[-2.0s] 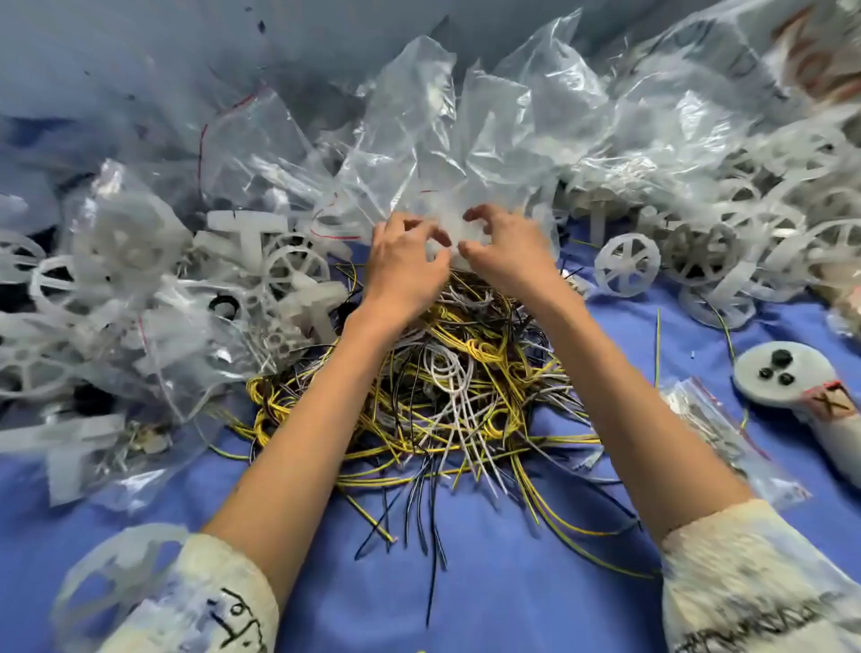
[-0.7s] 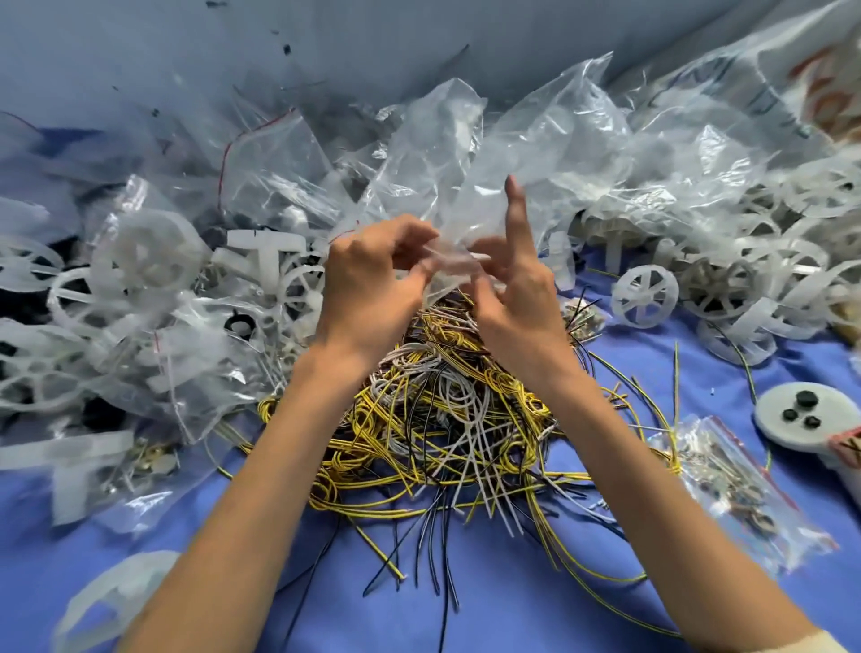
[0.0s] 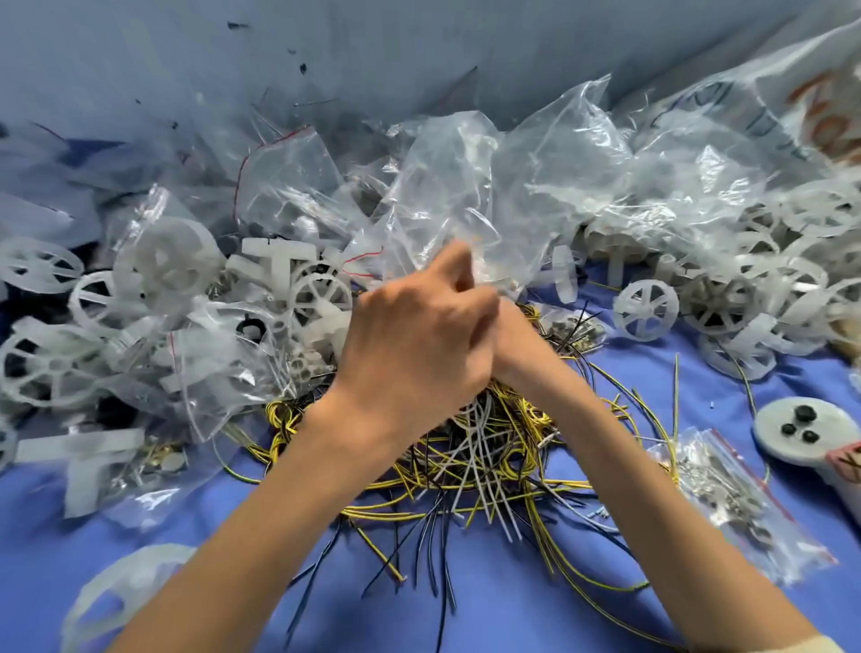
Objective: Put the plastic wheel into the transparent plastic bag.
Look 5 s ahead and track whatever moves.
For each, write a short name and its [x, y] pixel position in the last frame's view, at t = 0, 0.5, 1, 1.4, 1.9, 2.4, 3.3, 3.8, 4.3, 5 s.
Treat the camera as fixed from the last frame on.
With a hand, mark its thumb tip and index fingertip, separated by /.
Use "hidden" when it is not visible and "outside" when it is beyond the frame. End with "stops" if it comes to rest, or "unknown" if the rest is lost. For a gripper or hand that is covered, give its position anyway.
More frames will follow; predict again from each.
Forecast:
transparent plastic bag: [451, 276] [367, 300] [385, 260] [401, 339] [487, 331] [446, 348] [436, 392] [450, 405] [402, 398] [419, 412]
left hand: [483, 315]/[476, 320] [305, 319]/[308, 281] [304, 317]/[343, 209] [451, 417]/[487, 319] [395, 338]/[401, 320] [318, 341]/[327, 318] [375, 312]/[358, 343] [463, 376]/[449, 360] [420, 349]/[399, 351] [425, 379]/[390, 372]
right hand: [444, 323]/[444, 338] [468, 327]/[474, 326] [439, 305]/[446, 277] [420, 363]/[408, 321] [451, 349]/[437, 327] [455, 351]/[435, 290] [485, 374]/[490, 360] [498, 400]/[487, 393] [375, 458]/[386, 382] [572, 260]/[574, 252]

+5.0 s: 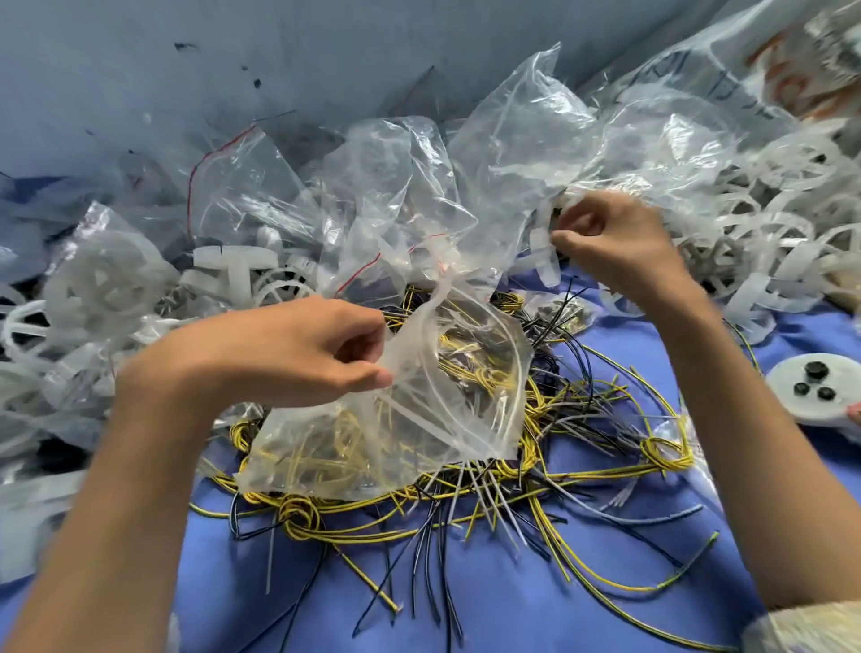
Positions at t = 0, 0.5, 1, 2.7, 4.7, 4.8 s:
transparent plastic bag: [397, 411] [421, 428] [405, 417] [377, 411] stops
small white plastic wheel: [622, 294] [633, 269] [610, 273] [390, 416] hidden [372, 420]
larger white plastic wheel: outside outside outside outside [249, 259] [314, 232]
left hand: [401, 374]/[361, 370] [519, 366]/[532, 329] [469, 330]/[443, 306] [424, 302]/[451, 243] [449, 353]/[449, 316] [447, 360]/[462, 306]
right hand: [550, 235]/[551, 228] [583, 296]/[640, 250] [637, 248]/[610, 217] [393, 418]/[421, 396] [335, 265]/[319, 222] [388, 277]/[379, 225]

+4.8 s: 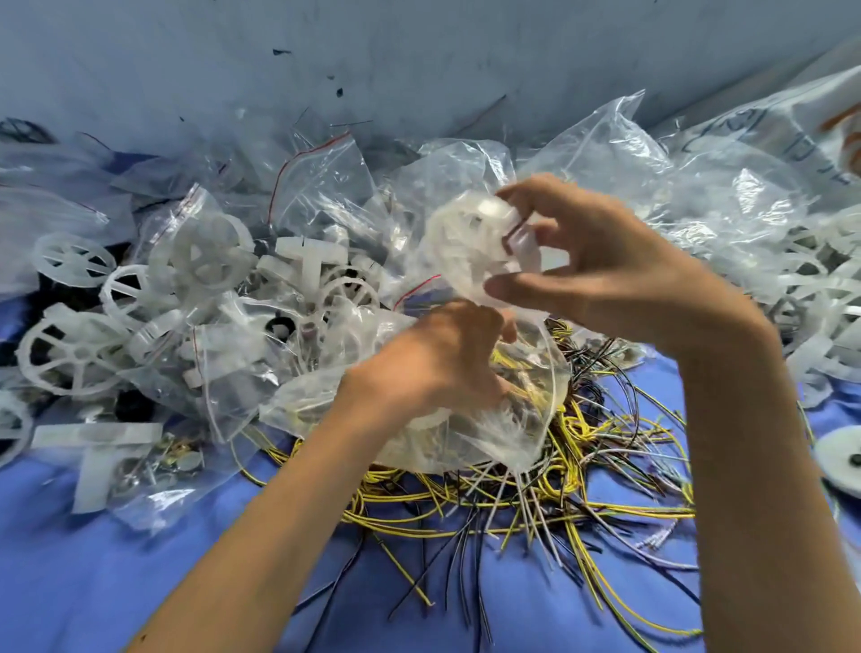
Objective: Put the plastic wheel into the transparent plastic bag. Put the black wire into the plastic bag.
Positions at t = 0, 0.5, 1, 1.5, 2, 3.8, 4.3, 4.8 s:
transparent plastic bag: [430, 411] [433, 391] [437, 381] [437, 377] [436, 373] [419, 424] [415, 437] [427, 424]
small white plastic wheel: [424, 420] [418, 387] [425, 380] [411, 397] [400, 411] [396, 418] [389, 450] [388, 447]
larger white plastic wheel: [482, 245] [514, 288] [499, 335] [470, 352] [442, 376] [360, 473] [362, 518] [364, 518]
left hand: [505, 375]/[523, 325] [480, 333]/[475, 319] [478, 287]/[525, 261] [473, 253]/[514, 237] [483, 257]/[523, 243] [494, 299]/[480, 360] [446, 288]/[433, 365] [300, 340]/[294, 324]
right hand: [477, 289]/[475, 241] [522, 339]/[513, 280] [497, 351]/[477, 306] [496, 343]/[448, 309] [500, 375]/[480, 358] [453, 380]/[425, 364] unknown

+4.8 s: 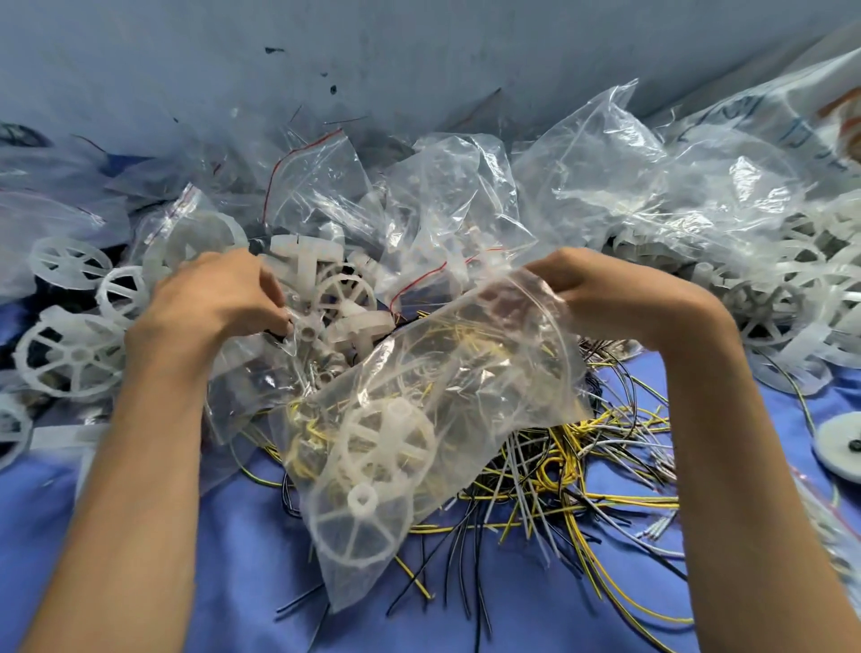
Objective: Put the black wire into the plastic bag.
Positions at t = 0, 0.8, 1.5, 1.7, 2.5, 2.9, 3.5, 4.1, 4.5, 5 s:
transparent plastic bag: [424, 417] [416, 418] [421, 413] [421, 414] [405, 434] [399, 442] [385, 454] [393, 418] [392, 443] [387, 457]
small black plastic ring: [280, 327] [406, 257] [495, 237] [521, 223] [491, 299] [465, 325] [413, 352] hidden hidden hidden
left hand: [296, 337]/[290, 321] [431, 251]/[408, 236] [526, 204]/[487, 225] [559, 254]/[526, 239] [515, 249]/[462, 317] [474, 333]/[464, 310] [407, 353]/[415, 350] [425, 277]/[460, 275] [410, 337]/[389, 358] [392, 377]/[393, 364]
right hand: [486, 304]/[486, 321] [476, 220]/[450, 248] [479, 241]/[467, 261] [498, 214]/[494, 249] [460, 341]/[446, 332] [453, 344]/[461, 346] [450, 372]/[412, 349] [462, 356]/[440, 374] [471, 332]/[460, 317] [521, 377]/[497, 348]

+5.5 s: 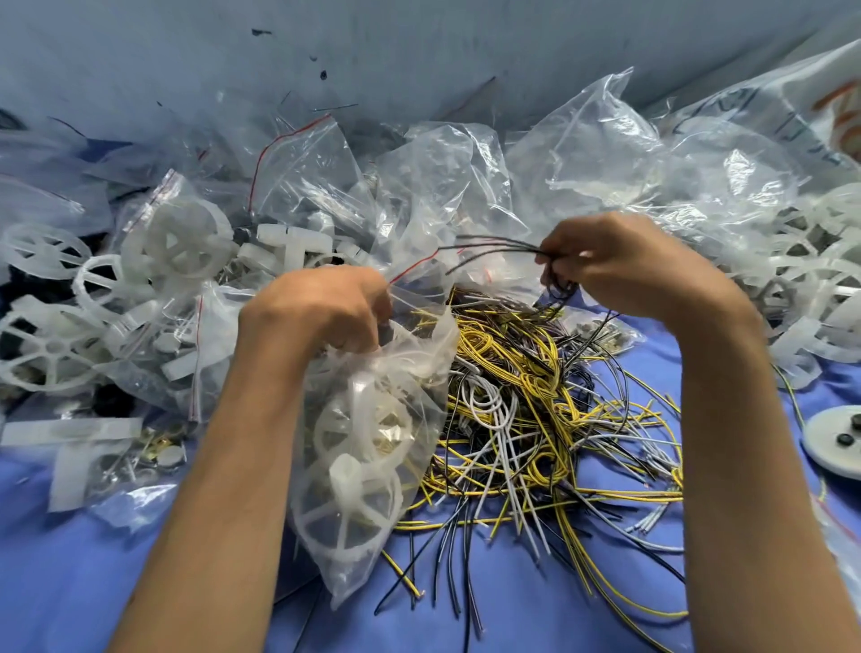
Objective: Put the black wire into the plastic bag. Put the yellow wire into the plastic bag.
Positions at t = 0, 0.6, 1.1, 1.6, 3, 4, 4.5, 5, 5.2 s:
transparent plastic bag: [373, 438] [390, 437] [392, 412] [391, 413] [392, 413] [382, 398] [379, 402] [400, 397] [408, 403]
small white plastic wheel: [363, 428] [370, 447] [372, 433] [374, 426] [370, 426] [357, 418] [356, 419] [357, 420] [366, 422]
larger white plastic wheel: [346, 501] [338, 515] [351, 504] [360, 495] [354, 502] [360, 488] stops
knotted black wire bundle: [549, 269] [496, 236] [467, 254] [450, 280] [413, 320] [390, 318] [387, 322] [407, 331] [404, 331]
knotted yellow wire bundle: hidden hidden hidden hidden hidden hidden [511, 360] [551, 259] [545, 253]
left hand: [352, 340]/[387, 332] [475, 330]/[465, 339] [456, 281]/[455, 295] [452, 274]/[461, 277] [428, 266]/[478, 257] [384, 275]/[436, 257] [388, 270]/[423, 265] [467, 225]/[456, 214] [524, 231]/[502, 223]
right hand: [562, 261]/[530, 261] [495, 195]/[496, 193] [471, 226]/[469, 245] [449, 314]/[459, 330] [441, 317]/[461, 333] [488, 322]/[494, 325] [487, 381]/[490, 368] [546, 197]/[539, 228] [541, 201]/[536, 186]

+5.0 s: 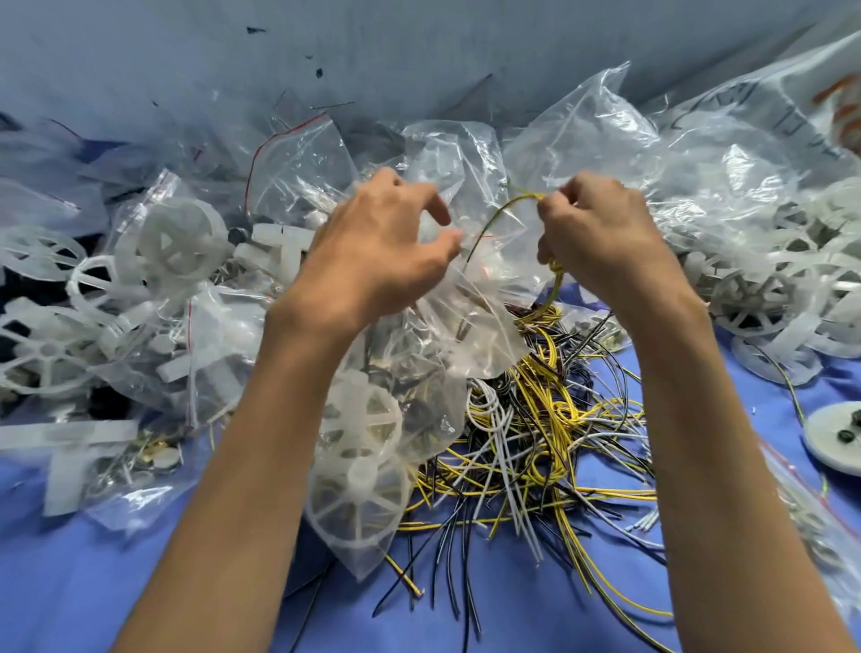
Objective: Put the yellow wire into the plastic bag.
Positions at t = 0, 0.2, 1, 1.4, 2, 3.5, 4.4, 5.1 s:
transparent plastic bag: [397, 397] [405, 403] [404, 398] [401, 398] [395, 400] [387, 392] [392, 385] [390, 380]
small black plastic ring: hidden hidden hidden hidden hidden [426, 412] [427, 429] [423, 437]
knotted black wire bundle: [404, 330] [401, 330] [391, 331] [388, 324] [399, 327] [414, 333] [416, 346] [411, 351]
knotted yellow wire bundle: [549, 256] [542, 251] [474, 221] [478, 221] [497, 210] [471, 218] [401, 372] [397, 377]
left hand: [463, 223]/[453, 212] [520, 228]/[499, 220] [469, 201]/[464, 221] [456, 201]/[461, 224] [472, 240]/[458, 258] [457, 252]/[450, 246] [451, 233]/[495, 214] [436, 231]/[479, 215]
right hand: [542, 194]/[536, 225] [538, 198]/[533, 182] [476, 272]/[481, 189] [469, 271]/[482, 163] [507, 224]/[499, 215] [507, 208]/[481, 191] [433, 320]/[434, 331] [468, 328]/[429, 337]

